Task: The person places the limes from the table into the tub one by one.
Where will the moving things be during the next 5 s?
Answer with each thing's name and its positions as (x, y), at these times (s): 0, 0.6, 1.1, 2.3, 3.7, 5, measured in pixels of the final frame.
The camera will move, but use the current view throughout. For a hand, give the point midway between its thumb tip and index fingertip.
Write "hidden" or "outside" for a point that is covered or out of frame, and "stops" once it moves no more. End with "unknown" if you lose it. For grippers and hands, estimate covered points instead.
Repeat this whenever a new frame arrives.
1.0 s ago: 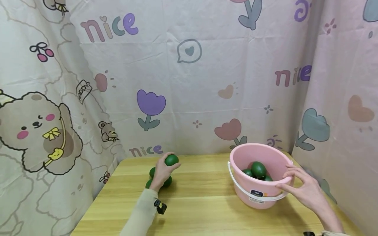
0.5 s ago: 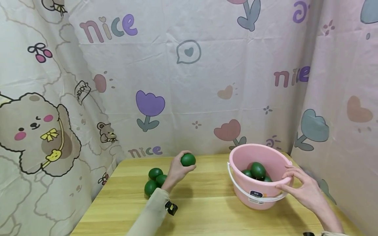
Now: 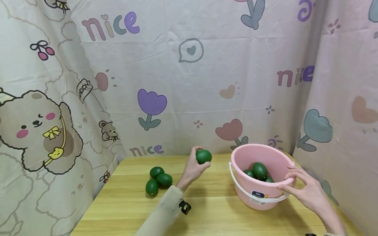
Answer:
green lime: (204, 157) (229, 158) (240, 160) hidden hidden hidden
left hand: (204, 157) (231, 160) (243, 159) (240, 157) (225, 160) (186, 166)

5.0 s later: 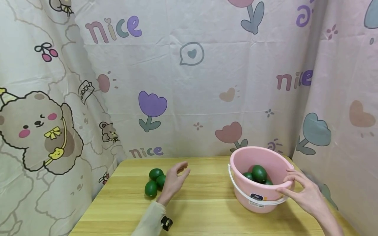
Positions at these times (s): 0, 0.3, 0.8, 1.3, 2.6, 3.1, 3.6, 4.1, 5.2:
green lime: (151, 189) (151, 189) (151, 189) (151, 189) (152, 188) (149, 182) (147, 179) (153, 175) (178, 168)
left hand: (185, 168) (177, 170) (159, 173) (146, 179) (148, 189) (146, 183) (146, 180) (152, 175) (179, 170)

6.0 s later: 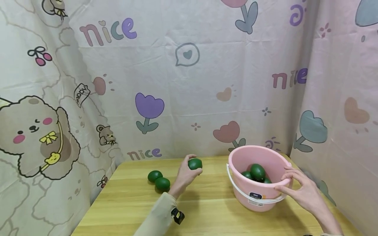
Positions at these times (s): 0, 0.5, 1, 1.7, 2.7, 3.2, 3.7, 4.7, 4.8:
green lime: (195, 165) (207, 162) (216, 160) (233, 160) hidden hidden hidden hidden hidden
left hand: (196, 165) (208, 162) (217, 160) (232, 160) (237, 160) (237, 160) (233, 161) (201, 168) (199, 169)

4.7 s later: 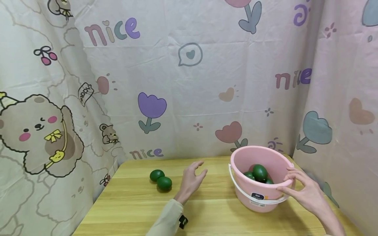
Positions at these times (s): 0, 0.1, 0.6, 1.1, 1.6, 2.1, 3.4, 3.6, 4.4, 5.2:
green lime: (164, 184) (164, 184) (164, 184) (164, 184) (164, 184) (166, 182) (165, 181) (165, 180) (172, 176) (187, 167)
left hand: (203, 167) (201, 169) (186, 173) (175, 175) (162, 178) (163, 180) (161, 182) (163, 180) (170, 177) (186, 167)

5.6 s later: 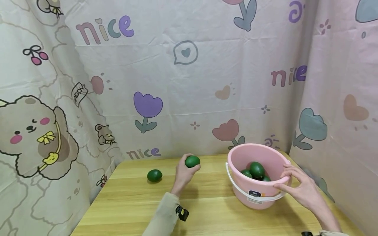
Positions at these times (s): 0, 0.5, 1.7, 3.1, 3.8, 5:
green lime: (193, 162) (202, 159) (229, 157) (244, 168) stops
left hand: (194, 162) (201, 159) (228, 157) (236, 156) (227, 157) (200, 159)

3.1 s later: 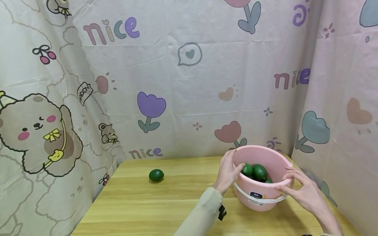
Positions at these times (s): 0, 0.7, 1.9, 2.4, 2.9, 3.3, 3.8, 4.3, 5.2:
left hand: (239, 157) (229, 158) (202, 160) (188, 163) (177, 166) (171, 166) (156, 170) (152, 174) (153, 175)

